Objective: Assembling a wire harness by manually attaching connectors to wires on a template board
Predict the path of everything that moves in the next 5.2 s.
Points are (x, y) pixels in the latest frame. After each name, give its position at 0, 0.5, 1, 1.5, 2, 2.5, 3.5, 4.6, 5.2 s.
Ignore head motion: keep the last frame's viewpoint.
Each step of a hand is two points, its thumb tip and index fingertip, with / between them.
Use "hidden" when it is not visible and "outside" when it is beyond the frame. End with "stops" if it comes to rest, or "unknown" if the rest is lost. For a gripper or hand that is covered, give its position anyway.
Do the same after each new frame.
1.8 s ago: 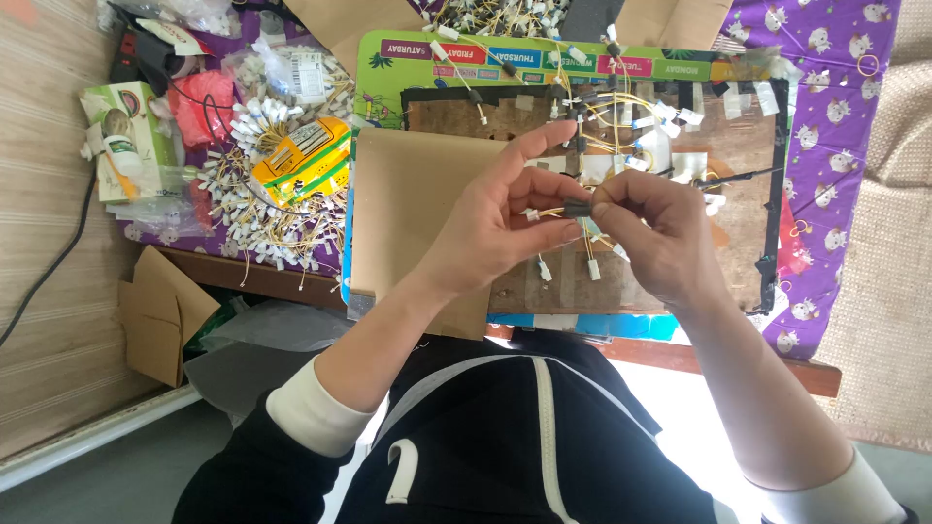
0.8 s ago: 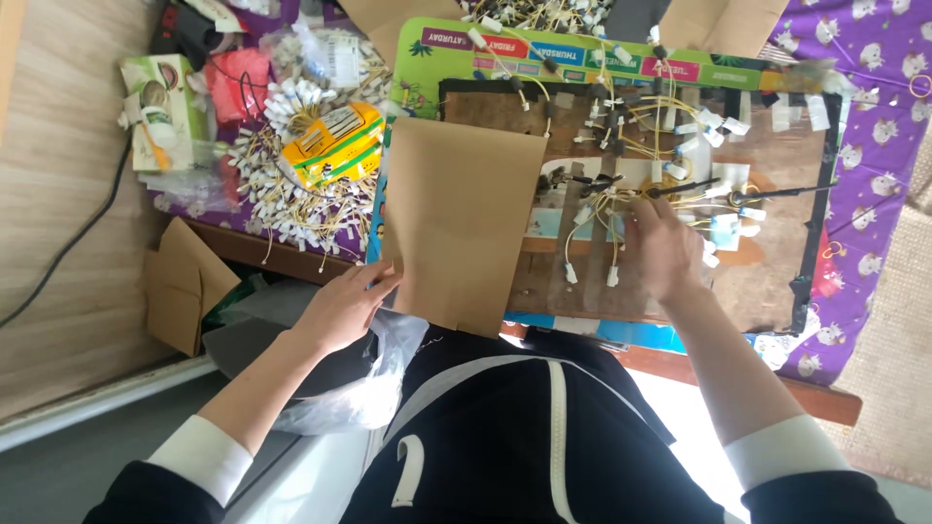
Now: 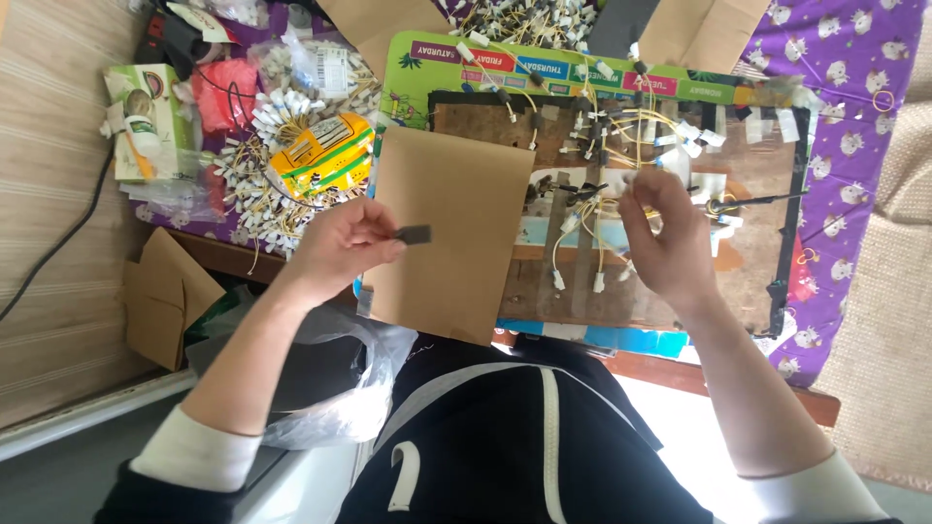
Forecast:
yellow wire with white connectors: (629, 186) (554, 178) (565, 184) (580, 189) (580, 190) (603, 193) (611, 202) hidden hidden
yellow wire with white connectors: hidden hidden hidden hidden hidden hidden hidden (611, 226) (577, 174)
small gray foam strip: (414, 234) (486, 219) (517, 187) (570, 193) (568, 193) (594, 174) (599, 199) hidden hidden
left hand: (401, 251)/(398, 229) (482, 231)/(480, 212) (517, 198)/(514, 192) (574, 202)/(559, 202) (576, 190)/(553, 205) (547, 135)/(600, 179) (585, 173)/(597, 140) (347, 313)/(380, 286) (340, 354)/(340, 357)
right hand: (624, 202)/(627, 191) (566, 185)/(556, 188) (580, 189)/(573, 183) (589, 192)/(581, 170) (593, 194)/(587, 184) (610, 194)/(610, 194) (620, 203)/(617, 214) (600, 234)/(603, 222) (579, 174)/(576, 169)

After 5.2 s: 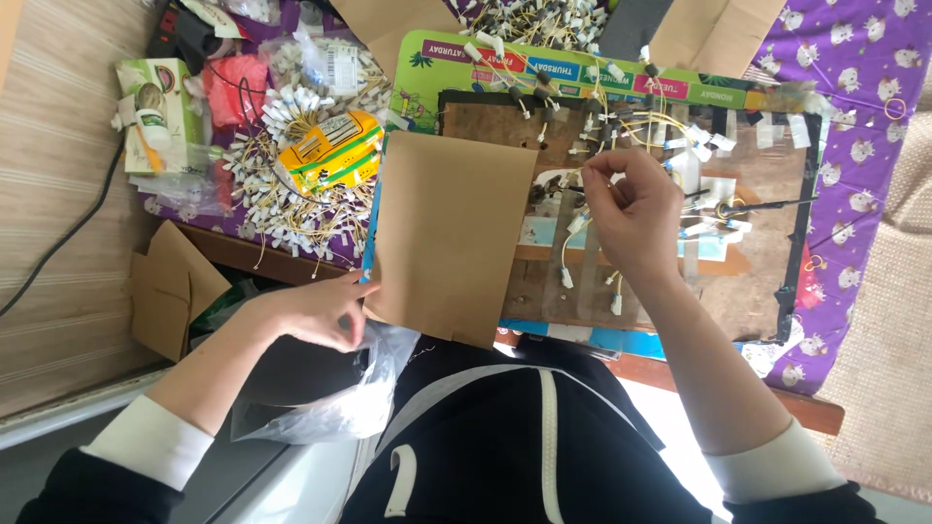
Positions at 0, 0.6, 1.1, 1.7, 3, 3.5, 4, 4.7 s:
yellow wire with white connectors: (590, 173) (581, 185) (594, 187) (593, 188) (626, 201) (578, 90) hidden hidden
small gray foam strip: hidden (508, 206) (579, 193) (585, 191) (619, 196) hidden hidden hidden
left hand: (347, 349)/(347, 351) (502, 218)/(499, 183) (575, 203)/(565, 204) (593, 183)/(563, 207) (604, 201)/(614, 144) (557, 65)/(569, 62) (443, 176)/(453, 174) (246, 165)/(297, 107)
right hand: (592, 173)/(589, 168) (592, 189)/(589, 188) (604, 194)/(600, 179) (608, 187)/(601, 182) (634, 205)/(631, 210) (666, 175)/(677, 144) (593, 234)/(584, 213) (639, 212)/(617, 199)

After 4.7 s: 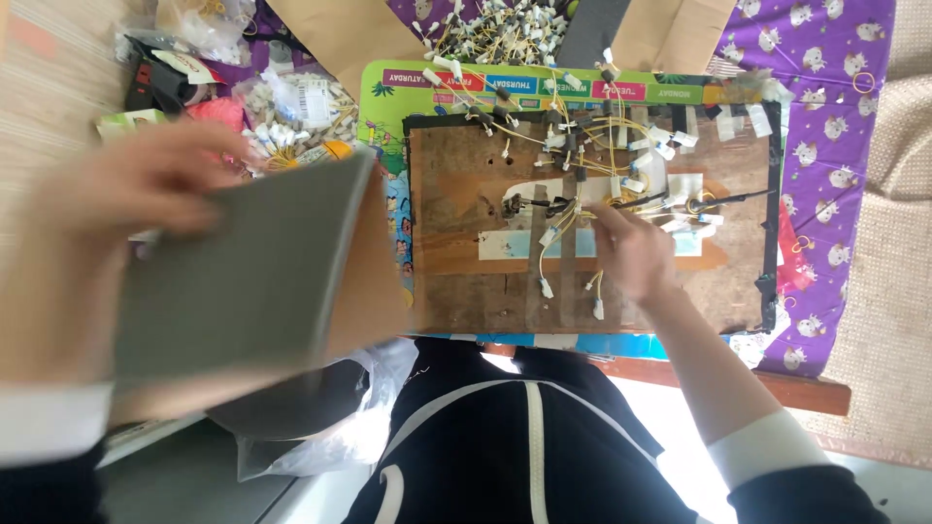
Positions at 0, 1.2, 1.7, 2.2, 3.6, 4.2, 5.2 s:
gray foam sheet on brown backing: (255, 284) (421, 261) (421, 252) stops
yellow wire with white connectors: (590, 213) (530, 203) (542, 201) (550, 203) (551, 200) (564, 224) (527, 122)
small gray foam strip: hidden (479, 238) (475, 193) (572, 262) (549, 207) (558, 236) (500, 100)
left hand: (205, 226)/(249, 164) (477, 217)/(472, 204) (483, 201)/(463, 196) (564, 273)/(557, 257) (549, 203)/(533, 230) (559, 244)/(564, 209) (507, 108)/(516, 80)
right hand: (607, 220)/(584, 209) (534, 200)/(526, 198) (551, 207)/(548, 198) (558, 217)/(555, 175) (566, 204)/(561, 200) (576, 218)/(568, 224) (684, 194)/(672, 197)

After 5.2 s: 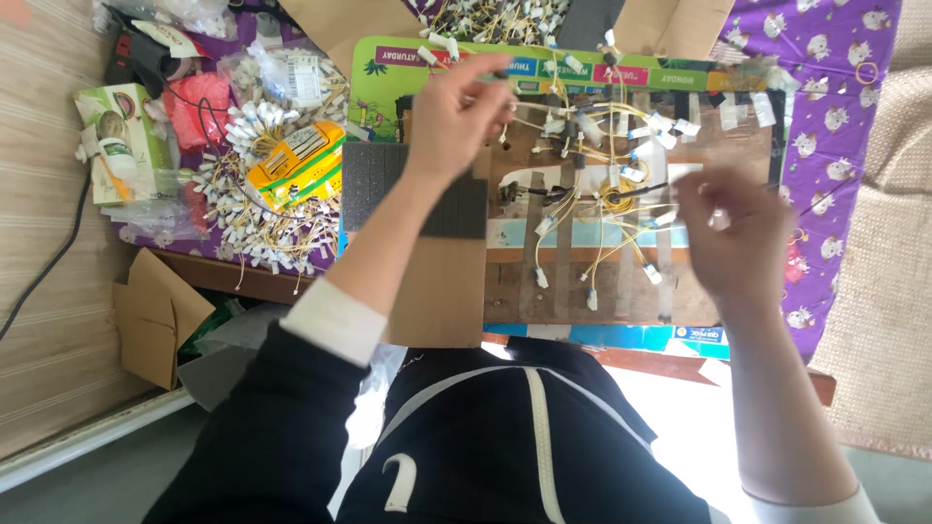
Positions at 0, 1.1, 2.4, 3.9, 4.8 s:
yellow wire with white connectors: hidden (533, 187) (547, 192) (549, 206) (500, 94)
small gray foam strip: hidden (477, 199) (537, 214) (539, 204) (488, 83)
left hand: (507, 89)/(516, 59) (484, 212)/(466, 188) (537, 229)/(532, 223) (558, 228)/(555, 177) (503, 93)/(498, 71)
right hand: (687, 185)/(675, 188) (543, 186)/(536, 185) (557, 196)/(552, 168) (566, 205)/(560, 208) (633, 192)/(639, 164)

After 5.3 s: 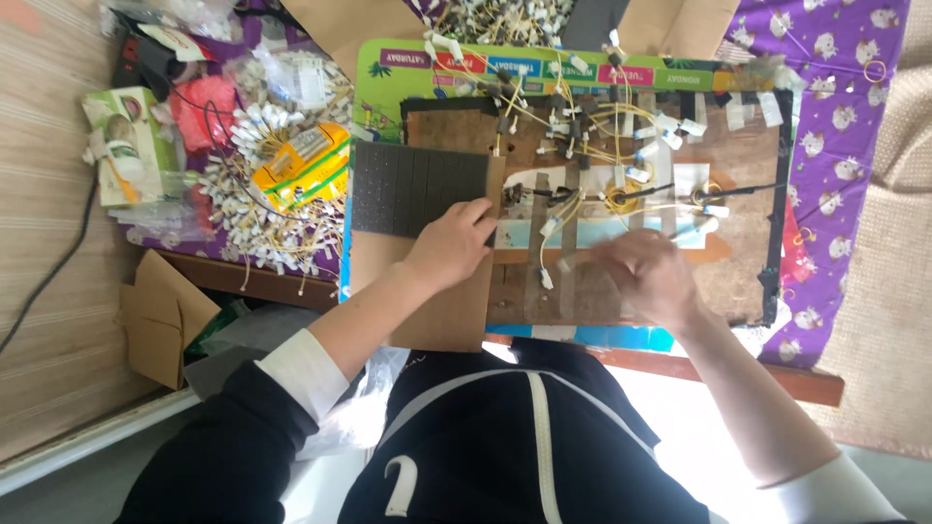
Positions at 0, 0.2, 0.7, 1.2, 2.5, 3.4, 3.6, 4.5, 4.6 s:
yellow wire with white connectors: (585, 258) (549, 199) (544, 194) (552, 189) (559, 192) (574, 214) (580, 214) hidden hidden
yellow wire with white connectors: hidden hidden hidden hidden hidden hidden hidden (578, 244) (607, 210)
small gray foam strip: hidden hidden hidden (526, 193) (546, 175) (564, 217) hidden hidden hidden
left hand: (485, 248)/(491, 228) (490, 254)/(486, 233) (499, 282)/(483, 279) (515, 209)/(504, 194) (489, 164)/(551, 186) (560, 232)/(558, 159) (574, 227)/(594, 191) (462, 176)/(482, 159) (463, 180)/(476, 163)
right hand: (598, 257)/(593, 255) (557, 202)/(548, 196) (559, 193)/(552, 194) (561, 195)/(556, 181) (570, 189)/(562, 190) (579, 218)/(578, 223) (587, 222)/(580, 227) (577, 224)/(580, 217) (596, 225)/(596, 220)

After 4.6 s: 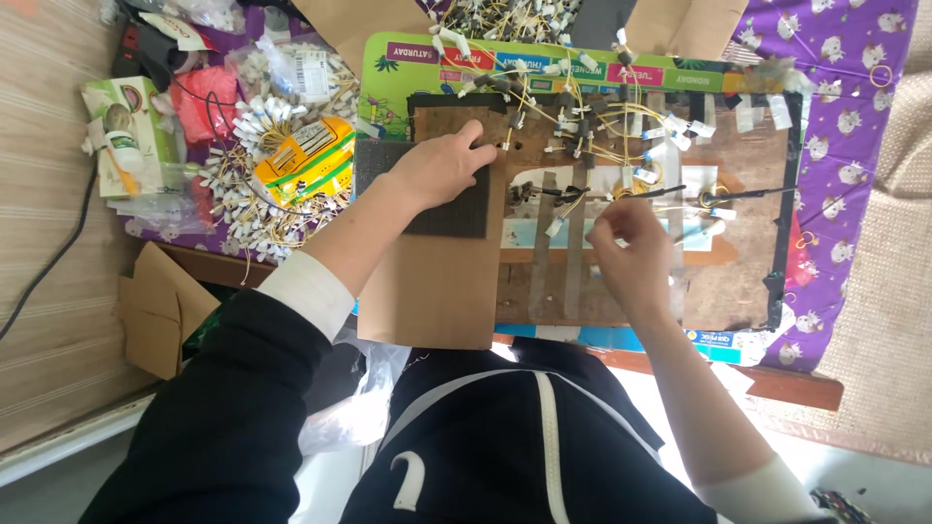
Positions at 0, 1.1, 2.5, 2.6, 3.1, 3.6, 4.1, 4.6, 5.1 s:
yellow wire with white connectors: (615, 211) (554, 188) (568, 207) (571, 207) (582, 223) (543, 145) hidden hidden hidden
yellow wire with white connectors: hidden hidden hidden hidden hidden hidden (566, 207) (580, 203) (608, 107)
small gray foam strip: hidden (531, 213) (558, 213) (561, 207) (572, 223) hidden hidden hidden hidden
left hand: (469, 178)/(482, 161) (534, 230)/(530, 214) (573, 230)/(566, 185) (574, 222)/(558, 177) (577, 247)/(586, 157) (555, 151)/(563, 139) (452, 164)/(469, 161) (458, 182)/(463, 164) (455, 193)/(456, 168)
right hand: (602, 226)/(603, 221) (567, 192)/(552, 183) (585, 208)/(582, 212) (585, 215)/(581, 215) (601, 227)/(593, 230) (619, 181)/(606, 173) (578, 216)/(570, 214) (601, 218)/(592, 212) (583, 157)/(587, 141)

